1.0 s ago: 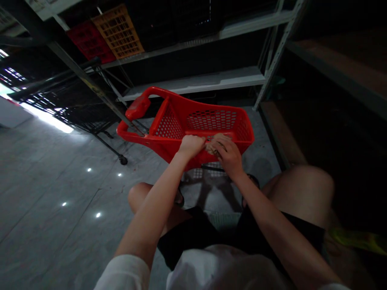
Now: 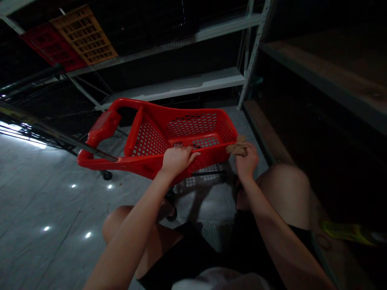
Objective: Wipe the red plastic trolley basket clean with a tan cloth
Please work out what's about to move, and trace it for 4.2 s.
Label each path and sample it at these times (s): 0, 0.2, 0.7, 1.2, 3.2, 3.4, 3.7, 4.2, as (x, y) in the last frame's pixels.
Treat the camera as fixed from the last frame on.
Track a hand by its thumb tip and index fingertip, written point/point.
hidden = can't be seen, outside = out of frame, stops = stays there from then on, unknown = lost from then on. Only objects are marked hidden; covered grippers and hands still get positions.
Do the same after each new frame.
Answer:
red plastic shopping trolley: (172, 139) (172, 138) (175, 135) (178, 132) hidden hidden (156, 142) (155, 143)
tan cloth: (238, 147) (241, 146) (237, 127) (238, 133) (220, 154) (224, 153) hidden hidden
left hand: (198, 153)/(188, 153) (197, 153)/(187, 154) (189, 156)/(179, 158) (234, 156)/(219, 159) unknown
right hand: (236, 152)/(237, 146) (239, 149)/(238, 144) (235, 131)/(232, 125) (235, 139)/(235, 129) (220, 162)/(219, 168) (224, 155)/(224, 158) (218, 138)/(217, 141) (218, 144)/(219, 148)

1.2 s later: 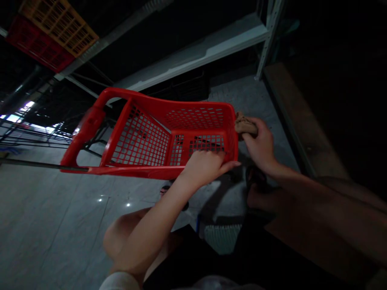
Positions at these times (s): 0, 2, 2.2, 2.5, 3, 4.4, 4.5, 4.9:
red plastic shopping trolley: (164, 135) hidden hidden (146, 145) (145, 147) stops
tan cloth: (246, 126) (219, 158) (226, 153) hidden hidden hidden (222, 143) (224, 148)
right hand: (241, 134)/(241, 121) (220, 167)/(219, 174) (226, 155)/(226, 160) (220, 132)/(219, 136) (219, 140)/(222, 143) (220, 135)/(224, 136) (223, 145)/(227, 148) (227, 150)/(230, 153)

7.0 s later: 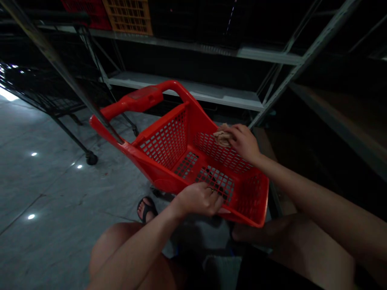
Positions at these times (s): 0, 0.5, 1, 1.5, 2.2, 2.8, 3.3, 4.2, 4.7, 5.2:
red plastic shopping trolley: (190, 153) (191, 159) (198, 161) (196, 159) (174, 143) (187, 136) (195, 143) (210, 141) (229, 148) (217, 158)
tan cloth: (223, 137) (190, 106) (231, 146) (245, 155) (240, 170) (217, 151) (222, 146) (228, 145) (264, 175) (191, 160)
left hand: (228, 204)/(213, 203) (231, 211)/(211, 206) (228, 209)/(211, 208) (230, 214)/(214, 210) (195, 177)/(185, 172) (194, 157)/(194, 154) (133, 153)/(122, 147) (223, 170)/(208, 166) (265, 184)/(257, 149) (189, 167)/(203, 147)
right hand: (230, 137)/(222, 132) (197, 108)/(190, 100) (238, 151)/(228, 140) (249, 157)/(240, 149) (240, 170)/(231, 161) (219, 156)/(211, 152) (208, 156)/(199, 149) (226, 165)/(224, 145) (282, 180)/(246, 164) (220, 182)/(209, 172)

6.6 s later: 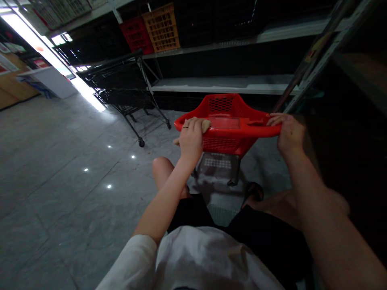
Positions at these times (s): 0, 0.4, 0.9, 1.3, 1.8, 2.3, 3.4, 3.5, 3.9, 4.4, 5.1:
red plastic shopping trolley: (225, 126) (233, 116) (235, 123) (241, 125) (237, 128) (228, 122) (230, 119) (233, 121) (248, 120) (259, 120) (242, 120)
tan cloth: (203, 126) (236, 126) (202, 130) (210, 129) (248, 143) (229, 131) (200, 114) (201, 119) (228, 127) (249, 138) (258, 129)
left hand: (197, 129)/(202, 121) (235, 133)/(241, 124) (201, 123)/(207, 119) (213, 125)/(217, 123) (277, 139)/(282, 123) (264, 113)/(260, 116) (198, 114)/(203, 112) (202, 115)/(208, 117) (230, 116)/(237, 118) (250, 129)/(250, 127) (256, 129)/(250, 126)
right hand: (289, 115)/(264, 125) (252, 112)/(251, 116) (266, 112)/(258, 112) (288, 113)/(274, 113) (298, 112)/(281, 115) (275, 115)/(272, 123) (257, 113)/(258, 120) (265, 115)/(266, 122) (286, 106)/(276, 110) (270, 137)/(273, 153) (287, 121)/(292, 130)

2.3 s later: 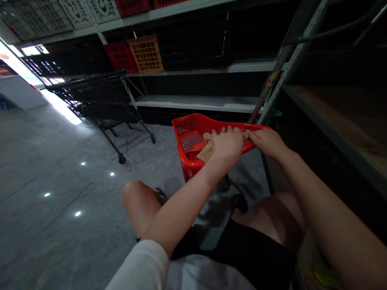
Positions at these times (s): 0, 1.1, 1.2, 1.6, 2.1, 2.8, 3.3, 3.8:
red plastic shopping trolley: (209, 139) (209, 136) (212, 137) (225, 138) (233, 139) (220, 137) (212, 138) (209, 138)
tan cloth: (209, 148) (182, 132) (183, 137) (208, 144) (227, 154) (234, 146) (221, 163) (222, 169)
left hand: (237, 133)/(234, 135) (179, 132)/(184, 130) (183, 133)/(189, 135) (209, 134)/(215, 136) (227, 146)/(227, 143) (232, 145)/(228, 142) (212, 167)/(222, 161) (216, 177)/(227, 175)
right hand: (246, 133)/(245, 140) (232, 131)/(234, 137) (239, 133)/(240, 138) (253, 127)/(246, 129) (242, 155)/(248, 169) (256, 139)/(261, 147) (250, 136)/(253, 144) (246, 133)/(251, 143)

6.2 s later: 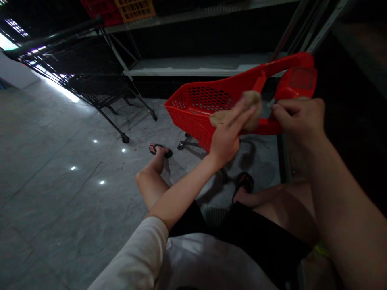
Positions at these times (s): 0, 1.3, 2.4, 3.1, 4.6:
tan cloth: (242, 111) (226, 123) (210, 130) (227, 159) (214, 149)
left hand: (235, 126)/(250, 108) (219, 121)/(225, 111) (203, 133)/(207, 122) (223, 160)/(224, 151) (212, 156)/(214, 146)
right hand: (268, 108)/(276, 119) (265, 108)/(261, 112) (248, 118)/(249, 112) (236, 130)/(234, 136) (247, 139)/(242, 130)

